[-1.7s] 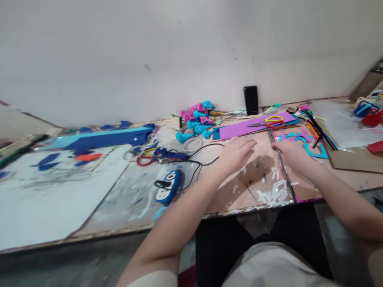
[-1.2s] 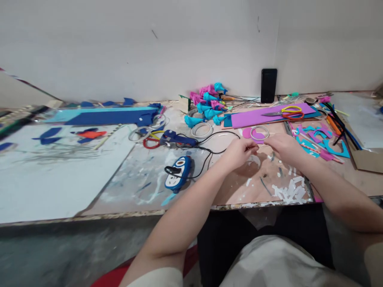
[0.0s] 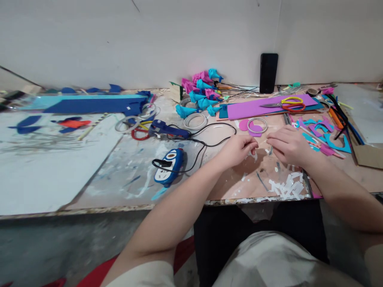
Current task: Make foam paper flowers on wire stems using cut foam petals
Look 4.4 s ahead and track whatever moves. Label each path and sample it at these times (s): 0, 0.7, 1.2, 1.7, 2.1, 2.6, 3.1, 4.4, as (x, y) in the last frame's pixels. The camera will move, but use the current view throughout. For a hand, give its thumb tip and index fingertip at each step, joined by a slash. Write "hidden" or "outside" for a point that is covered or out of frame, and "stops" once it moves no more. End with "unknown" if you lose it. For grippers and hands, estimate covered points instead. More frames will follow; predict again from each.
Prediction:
thin wire stem: (262, 141) (261, 145) (263, 149) (262, 147) (262, 148) (263, 145) (268, 129) (266, 138)
left hand: (256, 144)/(254, 152) (255, 147)/(257, 152) (256, 151)/(260, 152) (256, 148)/(259, 149) (258, 150)/(259, 153) (253, 145)/(256, 147) (249, 139)/(254, 137) (262, 146)/(260, 152)
right hand: (272, 144)/(264, 146) (267, 146)/(263, 149) (273, 149)/(264, 152) (268, 147)/(263, 150) (268, 146)/(264, 150) (269, 146)/(264, 147) (293, 119)/(300, 107) (273, 145)/(268, 145)

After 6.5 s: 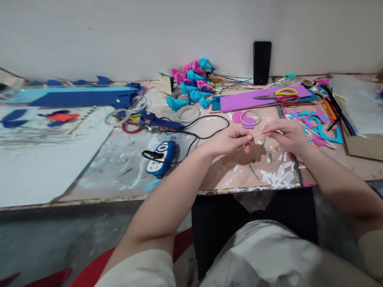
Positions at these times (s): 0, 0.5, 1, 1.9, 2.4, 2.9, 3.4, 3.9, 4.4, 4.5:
thin wire stem: (259, 135) (259, 134) (261, 134) (259, 133) (260, 128) (260, 133) (261, 127) (262, 128) (263, 135) (264, 132)
left hand: (258, 140)/(254, 147) (256, 139)/(253, 146) (250, 139)/(251, 140) (251, 137)/(249, 145) (243, 136)/(249, 132) (255, 140)/(252, 145) (246, 135)/(251, 129) (256, 131)/(254, 137) (259, 142)/(258, 148) (255, 139)/(256, 146)
right hand: (264, 134)/(261, 136) (263, 131)/(261, 135) (263, 126)/(266, 134) (268, 131)/(264, 135) (269, 120)/(272, 128) (267, 129)/(266, 133) (270, 116)/(272, 125) (270, 121)/(268, 126) stops

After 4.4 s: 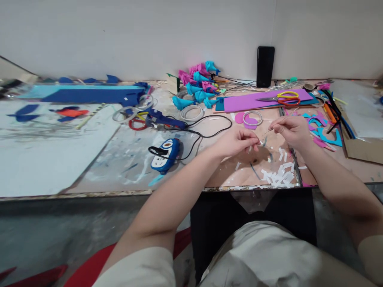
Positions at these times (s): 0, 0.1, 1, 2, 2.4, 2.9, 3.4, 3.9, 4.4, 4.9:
thin wire stem: (264, 135) (265, 133) (266, 129) (269, 127) (269, 133) (271, 132) (267, 132) (268, 136) (269, 132) (268, 132)
left hand: (260, 142)/(259, 148) (257, 139)/(257, 146) (270, 133)/(265, 140) (263, 129)/(262, 133) (268, 135)/(267, 140) (264, 139)/(266, 136) (263, 134)/(263, 137) (271, 141)/(266, 145) (260, 134)/(260, 141) (260, 132)/(258, 137)
right hand: (271, 126)/(270, 131) (271, 124)/(270, 129) (268, 131)/(265, 133) (269, 124)/(271, 127) (269, 132)/(267, 133) (270, 131)/(275, 133) (269, 132)/(268, 135) (271, 140)/(266, 141) (269, 131)/(271, 133) (269, 131)/(271, 132)

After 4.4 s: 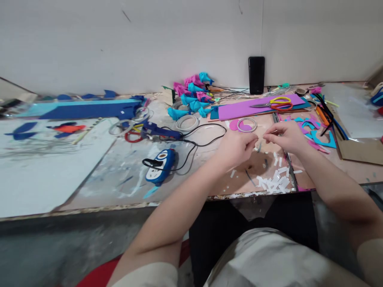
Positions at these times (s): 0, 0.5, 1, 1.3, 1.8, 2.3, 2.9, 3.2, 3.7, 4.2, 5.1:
thin wire stem: (261, 138) (261, 138) (256, 143) (258, 141) (262, 141) (256, 144) (261, 143) (258, 139) (257, 143) (255, 145) (249, 144)
left hand: (252, 141)/(253, 148) (253, 139)/(252, 144) (259, 147)/(257, 151) (254, 142)/(256, 147) (256, 147)/(260, 144) (256, 146)/(255, 152) (256, 149)/(258, 147) (251, 141)/(249, 142) (250, 155)/(258, 151) (253, 149)/(254, 155) (248, 146)/(251, 146)
right hand: (261, 137)/(263, 139) (260, 137)/(264, 138) (259, 146)/(255, 148) (257, 141)/(258, 142) (260, 142)/(267, 143) (256, 147)/(256, 148) (259, 144)/(269, 144) (260, 137)/(262, 140) (258, 144)/(257, 146) (255, 147)/(255, 148) (258, 140)/(261, 143)

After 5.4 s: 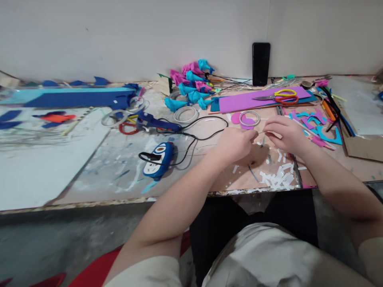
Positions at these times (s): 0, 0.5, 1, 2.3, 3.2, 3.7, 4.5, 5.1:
thin wire stem: (251, 136) (250, 138) (250, 138) (253, 136) (252, 138) (253, 146) (252, 139) (257, 135)
left hand: (248, 138)/(253, 139) (248, 139)/(255, 137) (251, 138)/(256, 145) (247, 137)/(251, 137) (247, 141)/(250, 142) (250, 148)/(252, 149) (248, 141)/(253, 140) (248, 141)/(254, 143)
right hand: (267, 134)/(262, 135) (262, 134)/(263, 138) (265, 133)/(261, 136) (266, 135)/(265, 134) (266, 137)/(263, 143) (266, 147)/(268, 149) (262, 139)/(260, 141) (266, 134)/(260, 137)

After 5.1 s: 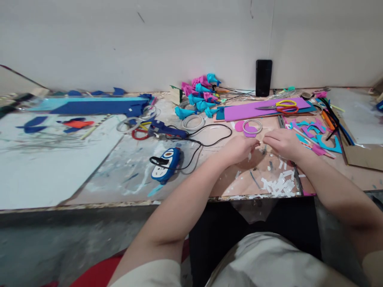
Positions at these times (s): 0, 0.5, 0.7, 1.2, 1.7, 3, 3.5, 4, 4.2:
thin wire stem: (259, 142) (261, 141) (262, 139) (262, 133) (262, 136) (261, 137) (261, 139) (260, 138) (260, 136)
left hand: (250, 148)/(255, 150) (250, 148)/(256, 148) (249, 145)/(254, 144) (245, 136)/(246, 138) (251, 139)/(255, 136) (252, 139)/(256, 139) (251, 140)/(254, 139) (254, 141)/(258, 140) (251, 140)/(254, 135)
right hand: (268, 141)/(262, 144) (269, 142)/(262, 143) (274, 138)/(268, 140) (275, 133)/(274, 132) (274, 137)/(267, 138) (267, 137)/(267, 138) (269, 139)/(266, 140) (267, 140)/(263, 140) (270, 139)/(264, 138)

